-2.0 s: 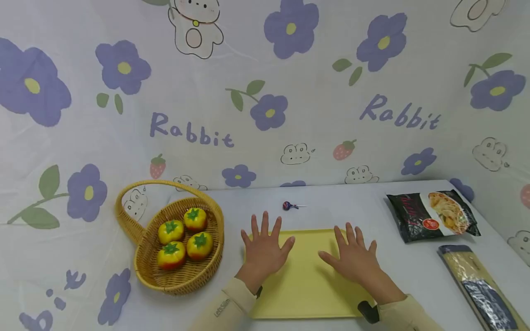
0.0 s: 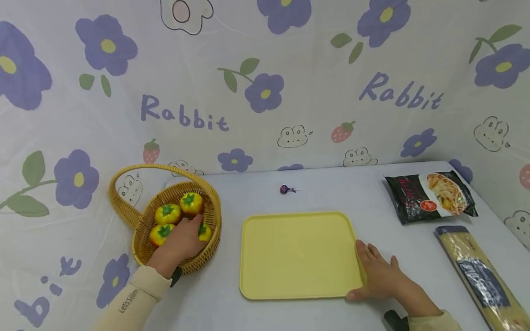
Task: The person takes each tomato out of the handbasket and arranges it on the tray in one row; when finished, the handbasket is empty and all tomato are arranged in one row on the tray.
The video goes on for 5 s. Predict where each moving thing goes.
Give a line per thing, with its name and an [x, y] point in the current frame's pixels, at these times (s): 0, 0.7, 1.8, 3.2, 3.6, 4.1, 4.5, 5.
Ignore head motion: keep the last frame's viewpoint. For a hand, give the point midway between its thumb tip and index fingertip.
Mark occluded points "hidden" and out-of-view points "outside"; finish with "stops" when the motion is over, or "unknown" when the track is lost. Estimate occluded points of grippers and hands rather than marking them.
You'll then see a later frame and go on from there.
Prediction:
yellow-red tomato: [201, 234] [248, 224] [327, 227] [332, 230] stops
left hand: [215, 222] [259, 220] [331, 221] [271, 221] [223, 232] [204, 202] [210, 197] [209, 198]

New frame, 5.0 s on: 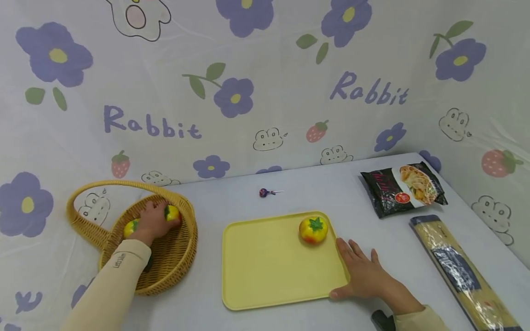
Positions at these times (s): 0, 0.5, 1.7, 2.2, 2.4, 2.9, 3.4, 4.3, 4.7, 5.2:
yellow-red tomato: [170, 215] [169, 225] [279, 228] [284, 231] [286, 230] stops
left hand: [186, 207] [188, 217] [285, 221] [290, 224] [293, 224] [296, 223] [297, 219] [201, 247] [170, 241] [160, 239]

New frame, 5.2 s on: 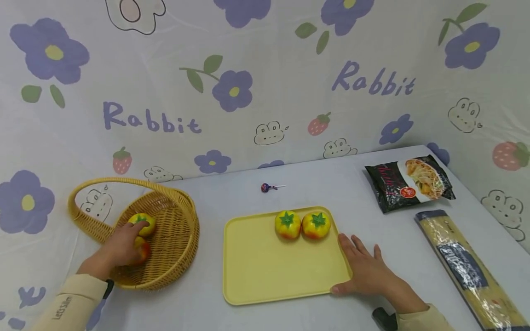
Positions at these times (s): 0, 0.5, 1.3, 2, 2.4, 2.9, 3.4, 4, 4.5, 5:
yellow-red tomato: [138, 251] [140, 249] [153, 265] [230, 224] [254, 217] [264, 224] stops
left hand: [162, 234] [164, 240] [177, 257] [243, 218] [263, 212] [272, 217] [270, 216] [197, 226] [166, 204] [171, 211]

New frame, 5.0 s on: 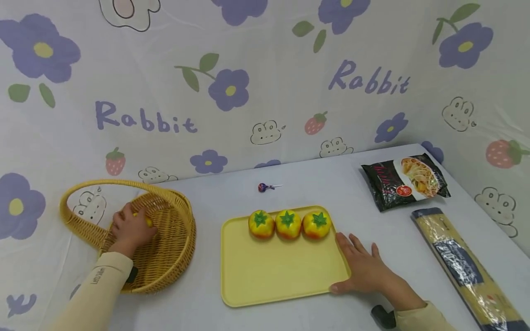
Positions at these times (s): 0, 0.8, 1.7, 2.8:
yellow-red tomato: [141, 222] [142, 224] [205, 239] hidden
left hand: [167, 212] [164, 215] [220, 232] unknown

